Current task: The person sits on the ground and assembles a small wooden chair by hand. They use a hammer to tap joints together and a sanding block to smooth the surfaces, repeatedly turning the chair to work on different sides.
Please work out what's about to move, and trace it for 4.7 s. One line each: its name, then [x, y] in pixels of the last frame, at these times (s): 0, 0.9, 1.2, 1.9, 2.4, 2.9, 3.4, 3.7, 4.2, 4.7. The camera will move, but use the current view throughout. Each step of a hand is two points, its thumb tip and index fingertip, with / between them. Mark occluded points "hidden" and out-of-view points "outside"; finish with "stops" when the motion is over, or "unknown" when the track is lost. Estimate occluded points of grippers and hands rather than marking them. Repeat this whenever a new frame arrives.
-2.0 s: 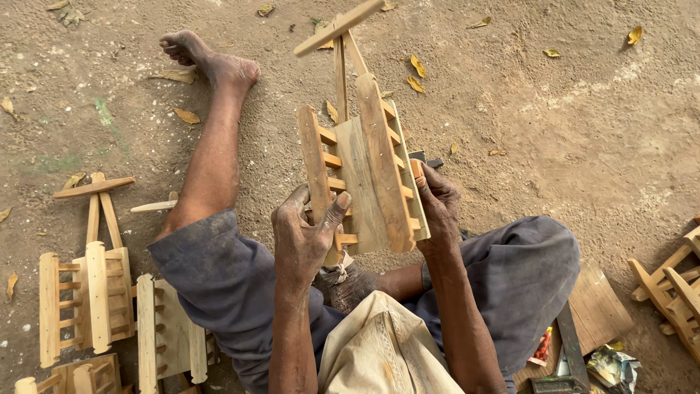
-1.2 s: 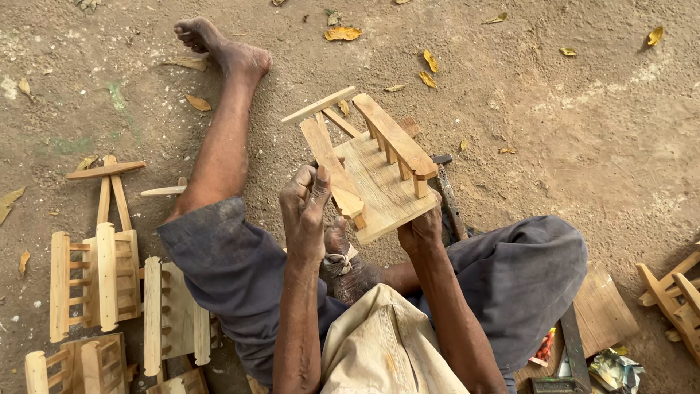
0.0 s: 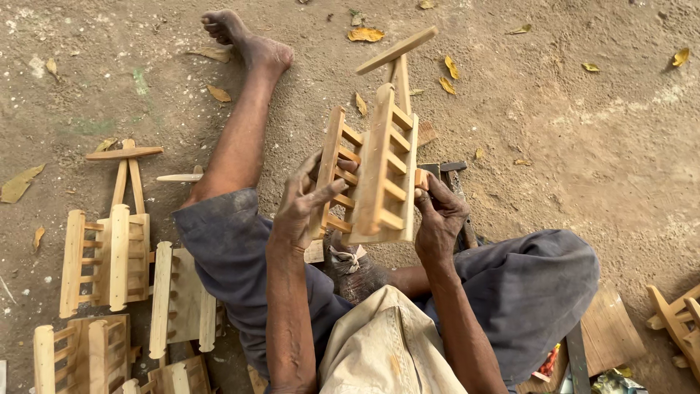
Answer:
small wooden chair-like frame with T-handle: [374, 170] [371, 159] [386, 178] [389, 194] [392, 196] [395, 200] [385, 187] [360, 159] [338, 151] [336, 155]
left hand: [345, 183]/[343, 148] [344, 190]/[335, 141] [349, 201]/[340, 142] [368, 187]/[359, 153] [366, 184]/[355, 146] [355, 191]/[348, 151] [349, 171]/[351, 140] [326, 135]/[325, 112] [308, 135]/[318, 110] [312, 138]/[317, 116]
right hand: [417, 189]/[424, 171] [439, 180]/[433, 161] [441, 175]/[420, 167] [449, 192]/[421, 182] [412, 224]/[438, 196] [410, 243]/[436, 216] [434, 198]/[432, 173] [425, 188]/[440, 175] [424, 204]/[435, 181] [441, 209]/[463, 195]

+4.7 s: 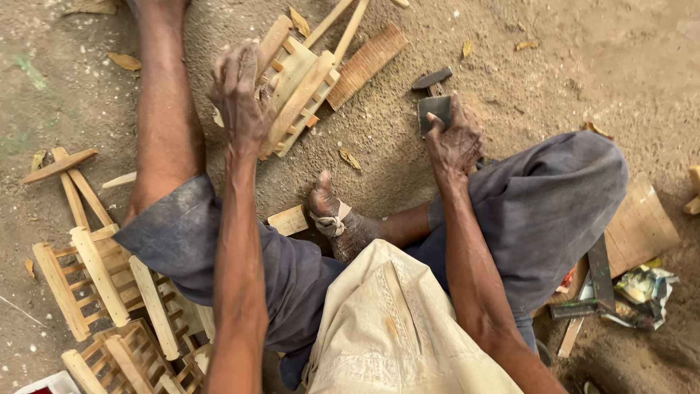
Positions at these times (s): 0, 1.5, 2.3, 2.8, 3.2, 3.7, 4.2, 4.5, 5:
small wooden chair-like frame with T-handle: [295, 88] [276, 78] [289, 81] [295, 78] [296, 75] [295, 72] [286, 62] [289, 71] [299, 76]
hammer: [436, 93] [440, 95] [296, 103] [280, 92] [276, 93] [293, 87] [395, 103] [481, 81] [460, 101]
dark square sanding pad: [434, 114] [422, 123] stops
left hand: [260, 73]/[254, 43] [300, 86]/[304, 72] [342, 82]/[331, 73] [334, 74]/[334, 73] [331, 71]/[341, 56] [338, 81]/[345, 62] [332, 67]/[327, 58] [294, 48]/[293, 39] [288, 64]/[292, 65]
right hand: [434, 118]/[458, 94] [432, 118]/[453, 94] [370, 95]/[376, 74] [374, 85]/[371, 47] [373, 84]/[364, 49] [378, 83]/[373, 46] [435, 99]/[444, 65] [481, 96]/[497, 64] [426, 108]/[437, 84]

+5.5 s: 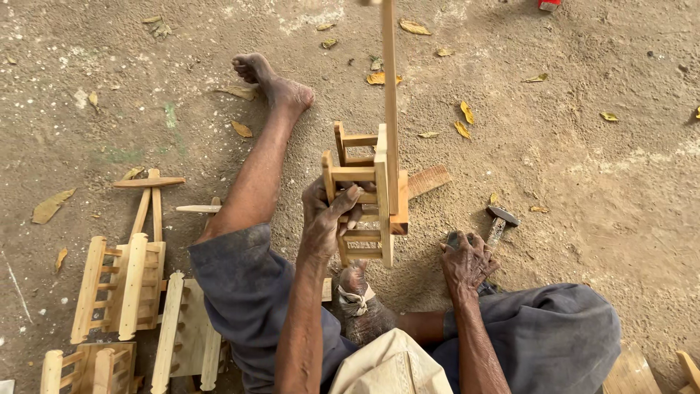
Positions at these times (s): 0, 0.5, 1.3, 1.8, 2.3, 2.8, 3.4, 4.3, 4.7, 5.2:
small wooden chair-like frame with T-handle: [366, 192] [382, 204] [425, 190] [422, 180] [413, 172] [407, 169] [409, 174] [415, 167] [408, 164] [406, 159]
reddish-brown wooden block: [427, 181] [427, 181] hidden hidden hidden hidden [405, 218] [409, 220] [409, 218] [410, 229]
left hand: [355, 191]/[359, 191] [354, 200]/[365, 201] [388, 213]/[382, 192] [365, 208]/[366, 143] [360, 201]/[355, 158] [366, 202]/[357, 170] [363, 202]/[355, 162] [373, 214]/[366, 184] [373, 211]/[360, 184] [367, 197]/[351, 159]
right hand: [437, 245]/[458, 232] [444, 228]/[416, 217] [487, 190]/[489, 179] [455, 145]/[470, 136] [497, 185]/[496, 192] [379, 207]/[419, 179] [394, 223]/[412, 202] [400, 224]/[411, 202] [403, 225]/[415, 206] [407, 269]/[421, 236]

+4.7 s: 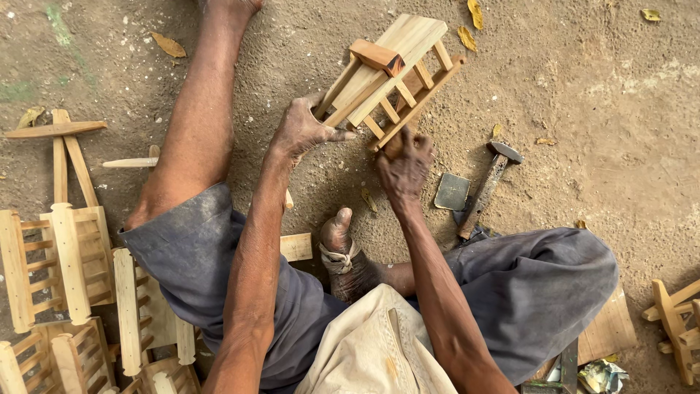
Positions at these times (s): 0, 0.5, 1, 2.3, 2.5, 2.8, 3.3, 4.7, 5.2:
small wooden chair-like frame with T-handle: [394, 77] [390, 69] [394, 72] [415, 81] [415, 80] [419, 82] [421, 81] [416, 74] [393, 37]
hammer: [490, 184] [490, 184] [490, 184] [424, 173] [421, 162] [414, 155] [421, 143] [495, 152] [513, 165]
reddish-brown wooden block: [394, 146] [394, 160] [388, 159] [391, 179] stops
left hand: [352, 139]/[335, 103] [344, 120]/[321, 71] [349, 118]/[329, 66] [378, 136]/[383, 108] [383, 131]/[386, 108] [385, 127]/[389, 108] [383, 139]/[393, 110] [384, 129]/[389, 102] [352, 104]/[357, 90]
right hand: [386, 151]/[400, 128] [391, 201]/[407, 164] [381, 190]/[398, 158] [429, 191]/[450, 156] [422, 183]/[435, 150] [418, 178]/[434, 144] [430, 161]/[431, 141] [498, 163]/[519, 135] [486, 163]/[501, 140]

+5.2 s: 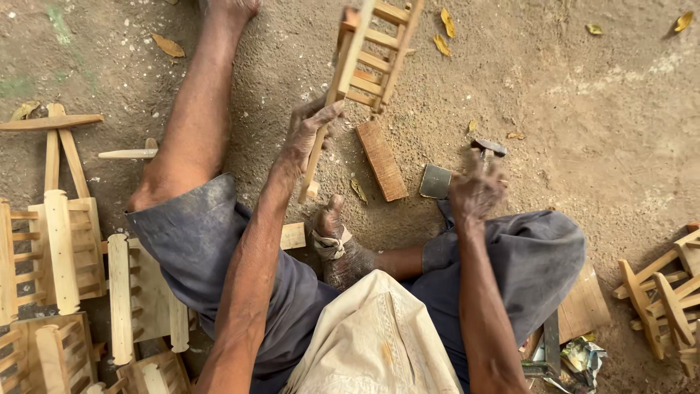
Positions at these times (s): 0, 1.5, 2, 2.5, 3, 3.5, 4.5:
small wooden chair-like frame with T-handle: [372, 49] [310, 67] [313, 68] [318, 66] [367, 115] stops
hammer: [485, 162] [479, 175] stops
dark square sanding pad: [436, 182] [416, 174] [384, 166] [428, 166] [395, 155] [357, 142] [436, 135]
reddish-brown wooden block: [382, 161] [382, 161] [382, 161] [425, 138] [443, 148] [448, 162] [448, 162]
left hand: [337, 109]/[341, 98] [225, 135]/[220, 128] [333, 117]/[255, 85] [349, 104]/[304, 36] [346, 165]/[353, 87] [342, 155]/[342, 84] [348, 161]/[340, 91]
right hand: [461, 167]/[473, 145] [421, 164]/[422, 148] [367, 172]/[370, 164] [423, 162]/[428, 155] [436, 164]/[435, 158] [386, 154]/[359, 131] [454, 127]/[433, 128]

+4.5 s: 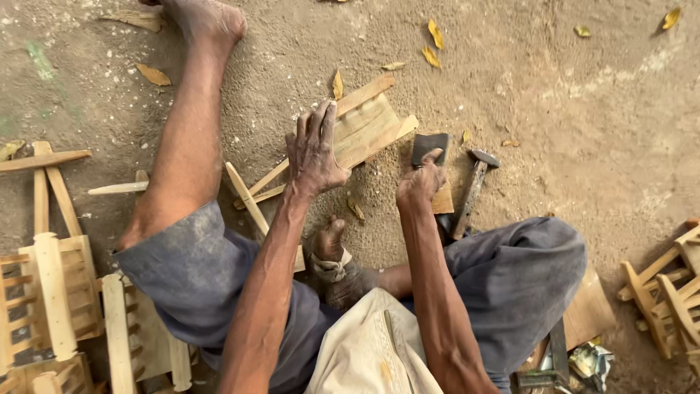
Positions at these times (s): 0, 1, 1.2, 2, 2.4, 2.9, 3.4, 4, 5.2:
dark square sanding pad: [429, 149] [423, 125] [421, 129] [392, 121] [409, 118] [379, 133] [394, 125] [384, 85] [382, 84]
left hand: [342, 172]/[330, 105] [341, 171]/[329, 103] [340, 167]/[328, 102] [348, 155]/[331, 96] [350, 159]/[337, 100] [344, 156]/[333, 93] [346, 123]/[336, 89] [343, 134]/[342, 100] [337, 123]/[334, 98]
right hand: [446, 134]/[425, 135] [433, 120]/[416, 128] [425, 120]/[411, 118] [407, 133]/[386, 113] [416, 128]/[401, 109] [403, 133]/[378, 121] [406, 132]/[382, 121] [402, 85]/[370, 61] [396, 93]/[376, 76]

